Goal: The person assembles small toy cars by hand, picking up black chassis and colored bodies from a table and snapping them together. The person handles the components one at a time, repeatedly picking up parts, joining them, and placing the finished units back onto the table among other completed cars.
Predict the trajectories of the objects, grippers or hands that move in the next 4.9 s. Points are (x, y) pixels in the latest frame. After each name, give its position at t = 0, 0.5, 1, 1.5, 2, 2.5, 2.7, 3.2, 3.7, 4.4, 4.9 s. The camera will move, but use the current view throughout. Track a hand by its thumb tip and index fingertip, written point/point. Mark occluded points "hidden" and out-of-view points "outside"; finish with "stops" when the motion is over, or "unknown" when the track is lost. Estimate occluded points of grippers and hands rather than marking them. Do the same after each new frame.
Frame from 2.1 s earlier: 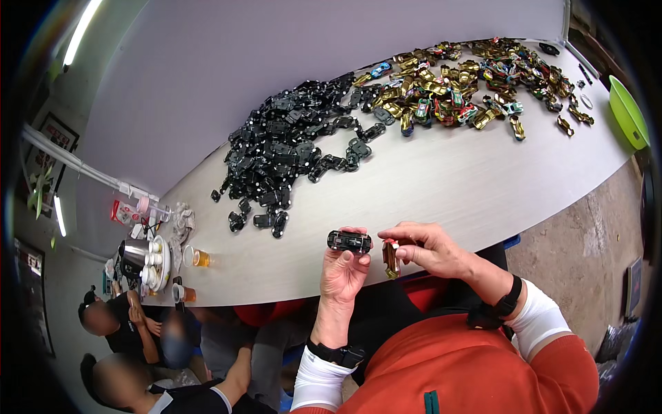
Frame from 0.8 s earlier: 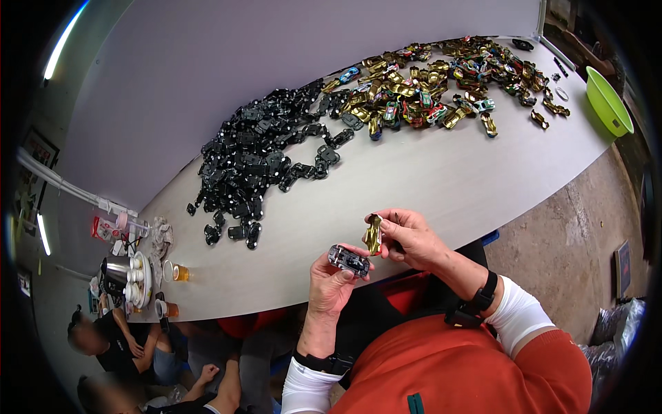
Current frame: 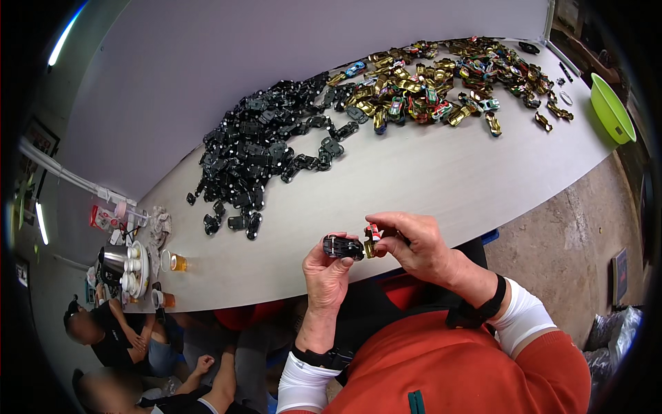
black toy car chassis: (343, 247) (345, 248) (352, 247) (359, 249) (365, 249) (363, 244) (375, 238) (378, 237) (380, 241) (377, 254) (368, 256)
red, white and gold car body: (372, 239) (371, 240) (368, 240) (364, 248) (367, 246) (381, 240) (385, 232) (380, 233) (379, 235) (378, 252) (370, 254)
left hand: (351, 261)/(340, 234) (352, 262)/(344, 234) (365, 261)/(356, 240) (372, 263)/(366, 244) (377, 263)/(371, 245) (374, 259)/(366, 237) (385, 253)/(374, 232) (387, 253)/(382, 236) (375, 240)/(377, 228) (375, 265)/(373, 238) (361, 264)/(367, 242)
right hand: (380, 241)/(371, 218) (378, 242)/(371, 222) (374, 248)/(366, 225) (374, 256)/(361, 235) (379, 254)/(367, 236) (387, 242)/(377, 227) (391, 233)/(378, 220) (388, 237)/(379, 223) (388, 238)/(380, 225) (390, 262)/(380, 240) (382, 267)/(367, 240)

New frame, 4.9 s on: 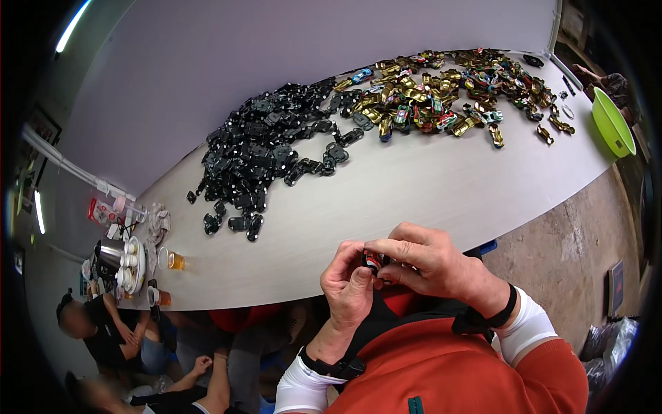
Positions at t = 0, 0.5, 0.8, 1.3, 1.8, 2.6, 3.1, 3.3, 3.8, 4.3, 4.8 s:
black toy car chassis: (371, 262) (374, 261) (375, 268) (386, 268) (385, 264) (391, 264) (382, 263) (381, 266) (373, 266) stops
red, white and gold car body: (373, 260) (378, 258) (378, 265) (389, 266) (388, 264) (390, 260) (384, 261) (383, 264) (378, 266) (375, 265) (373, 261)
small metal trimming blade: hidden hidden hidden (426, 266) hidden hidden hidden hidden hidden (407, 260) (407, 259)
left hand: (365, 270)/(370, 247) (371, 268)/(377, 246) (374, 274)/(380, 250) (391, 281)/(383, 255) (391, 276)/(385, 253) (383, 261)/(384, 248) (376, 265)/(370, 251) (385, 273)/(373, 251) (382, 281)/(366, 252) (379, 279)/(358, 252) (382, 271)/(366, 250)
right hand: (385, 273)/(372, 246) (384, 274)/(377, 247) (386, 278)/(377, 256) (393, 277)/(391, 253) (397, 271)/(388, 257) (397, 271)/(388, 249) (387, 278)/(389, 251) (387, 276)/(381, 251) stops

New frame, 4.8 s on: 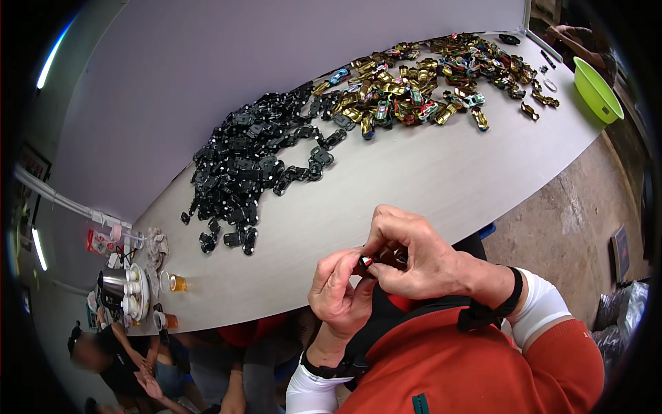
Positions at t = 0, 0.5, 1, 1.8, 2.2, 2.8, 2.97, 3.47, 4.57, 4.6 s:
black toy car chassis: (363, 266) (369, 271) (383, 266) (386, 262) (371, 242) (366, 235) (361, 225) (326, 206) (369, 194) (369, 194)
red, white and gold car body: (367, 262) (371, 269) (382, 262) hidden hidden (367, 231) (365, 221) (425, 154) hidden hidden
small metal trimming blade: (400, 256) hidden hidden (411, 230) (408, 231) (392, 221) (388, 219) (450, 173) hidden hidden
left hand: (378, 271)/(358, 252) (380, 272)/(361, 252) (379, 266)/(374, 261) (370, 245)/(375, 247) (375, 250)/(368, 232) (372, 243)/(363, 220) (368, 235)/(360, 209) (317, 207)/(320, 192) (359, 196)/(368, 179) (359, 196)/(368, 179)
right hand: (377, 266)/(375, 255) (380, 283)/(378, 262) (390, 266)/(389, 258) (386, 239)/(387, 243) (381, 239)/(381, 233) (376, 240)/(368, 220) (371, 232)/(360, 212) (439, 152)/(427, 141) (525, 115)/(526, 111) (526, 114)/(528, 111)

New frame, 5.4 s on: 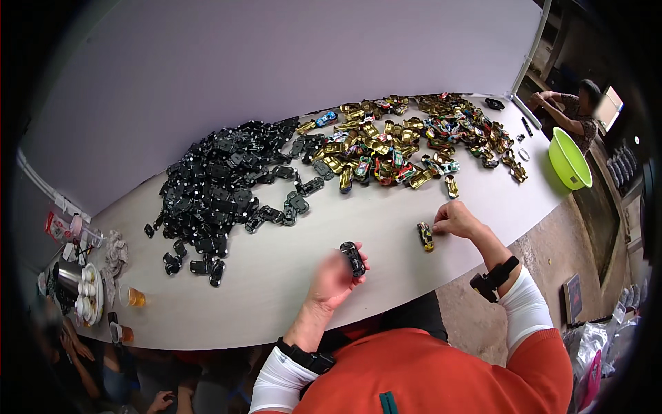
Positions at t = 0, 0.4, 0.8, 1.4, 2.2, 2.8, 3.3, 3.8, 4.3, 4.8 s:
black toy car chassis: (353, 260) (353, 261) (347, 261) (350, 260) (347, 259) (354, 286) (315, 270) (322, 276) (331, 276) (332, 283)
yellow and gold car body: (425, 237) (425, 237) (425, 237) (422, 237) (423, 238) (377, 283) (343, 275) (348, 270) (337, 274) (335, 281)
small metal trimming blade: hidden hidden hidden hidden hidden hidden (368, 287) (376, 270) (367, 282) hidden
left hand: (341, 256)/(357, 245) (342, 255)/(359, 246) (336, 256)/(352, 250) (343, 260)/(354, 245) (336, 256)/(350, 250) (345, 273)/(360, 278) (310, 277)/(312, 258) (314, 280)/(321, 261) (334, 289)/(333, 267) (326, 287)/(335, 270)
right hand: (434, 226)/(437, 224) (443, 221)/(443, 219) (442, 233)/(420, 231) (426, 231)/(431, 225) (428, 230)/(428, 228) (381, 289)/(370, 276) (351, 268)/(341, 269) (351, 278)/(347, 259) (343, 288)/(346, 267) (336, 301)/(333, 265)

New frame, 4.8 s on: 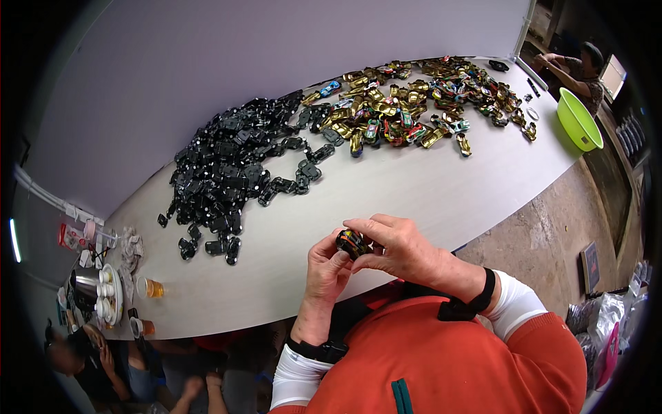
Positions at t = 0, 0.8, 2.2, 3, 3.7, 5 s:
black toy car chassis: (351, 245) (351, 251) (331, 238) (344, 248) (339, 236) (337, 244)
yellow and gold car body: (353, 241) (351, 246) (335, 236) (348, 245) (342, 232) (338, 242)
left hand: (345, 250)/(352, 233) (353, 257)/(349, 231) (316, 231)/(323, 221) (346, 245)/(340, 226) (338, 232)/(339, 223) (321, 232)/(327, 222)
right hand: (356, 265)/(349, 226) (363, 261)/(346, 233) (355, 248)/(342, 235) (355, 254)/(355, 248) (349, 239)/(354, 235) (359, 255)/(361, 249)

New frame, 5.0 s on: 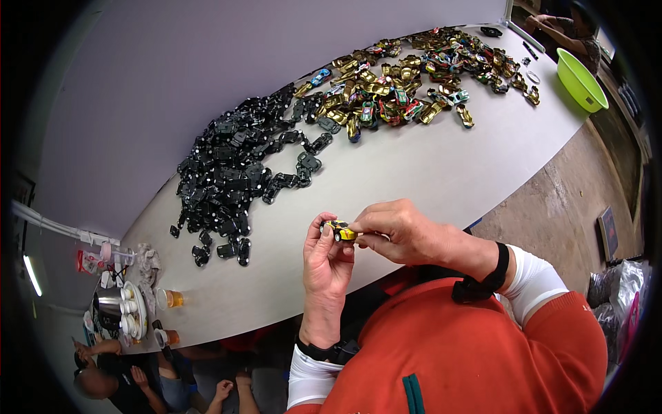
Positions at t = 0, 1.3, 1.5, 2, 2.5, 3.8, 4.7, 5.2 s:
black toy car chassis: (340, 234) (349, 235) (350, 236) (351, 233) (353, 231) (357, 249) stops
yellow and gold car body: (342, 232) (359, 231) (362, 232) (358, 225) (361, 224) (361, 242) (367, 243) hidden
small metal trimming blade: (361, 236) (370, 225) (370, 230) hidden hidden hidden (374, 241) hidden
left hand: (323, 224)/(330, 213) (343, 228)/(351, 229) (346, 230)/(350, 230) (357, 226)/(356, 228) (358, 224)/(356, 226) (361, 244)/(365, 239) stops
right hand: (363, 243)/(365, 238) (375, 224)/(367, 233) (375, 229)/(371, 241) (373, 223)/(372, 227) (376, 223)/(376, 228) (374, 240)/(374, 241) (376, 237)/(379, 244) (374, 239)/(380, 242)

